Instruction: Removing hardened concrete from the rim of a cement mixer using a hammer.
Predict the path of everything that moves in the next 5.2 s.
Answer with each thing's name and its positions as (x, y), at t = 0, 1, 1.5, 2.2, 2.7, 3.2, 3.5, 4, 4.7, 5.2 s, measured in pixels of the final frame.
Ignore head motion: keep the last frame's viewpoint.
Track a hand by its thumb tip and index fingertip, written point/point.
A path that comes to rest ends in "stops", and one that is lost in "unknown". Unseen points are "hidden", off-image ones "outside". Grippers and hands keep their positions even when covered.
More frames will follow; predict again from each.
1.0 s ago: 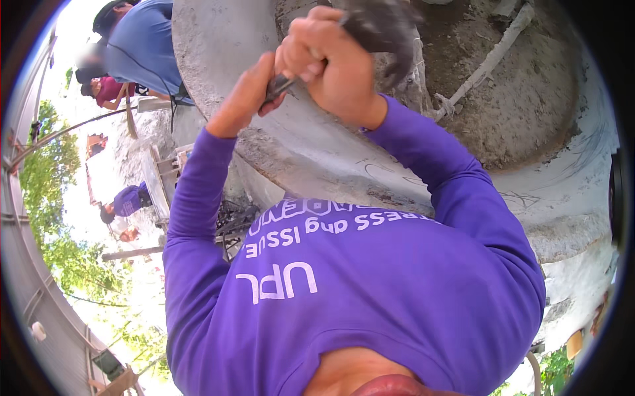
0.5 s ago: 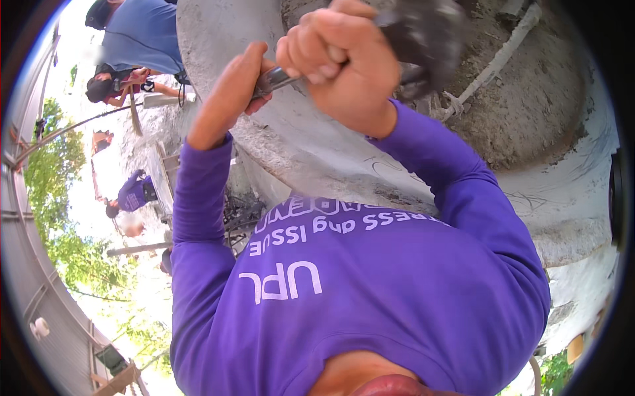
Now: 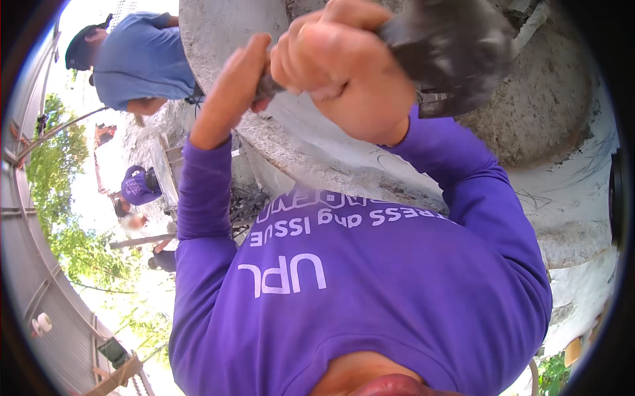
claw hammer with metal handle: (402, 54) (303, 42) (330, 34) (265, 57) (281, 31) (241, 49) (255, 33) (317, 13) (255, 44) (223, 120)
left hand: (270, 50)/(282, 67) (269, 55)/(284, 59) (250, 39)/(273, 50) (260, 55)/(273, 62) (254, 54)/(270, 62) (244, 48)/(262, 55) (232, 47)/(252, 53) (244, 37)/(250, 36) (257, 43)/(266, 33) (198, 99)/(218, 87)
right hand: (298, 53)/(308, 77) (267, 62)/(281, 78) (264, 47)/(257, 55) (235, 83)/(243, 79) (226, 91)/(221, 76) (199, 88)/(192, 79) (203, 77)/(192, 69) (205, 43)/(196, 46) (226, 65)/(218, 52) (210, 148)/(207, 129)

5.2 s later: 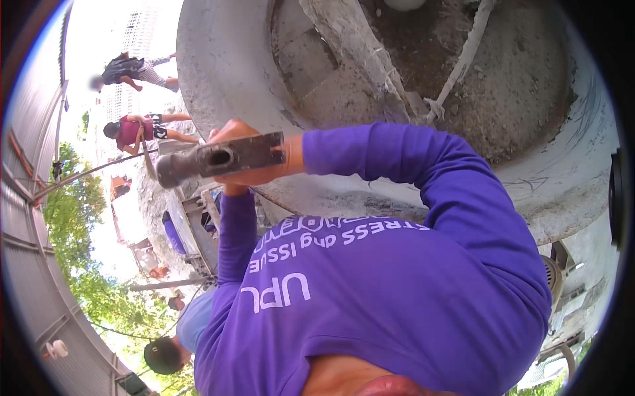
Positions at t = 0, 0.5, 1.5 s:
claw hammer with metal handle: (223, 160) (241, 165) (366, 390)
left hand: (202, 143)/(217, 132) (252, 136)/(255, 131) (275, 124)/(274, 116)
right hand: (213, 184)/(210, 168) (237, 174)/(235, 167) outside

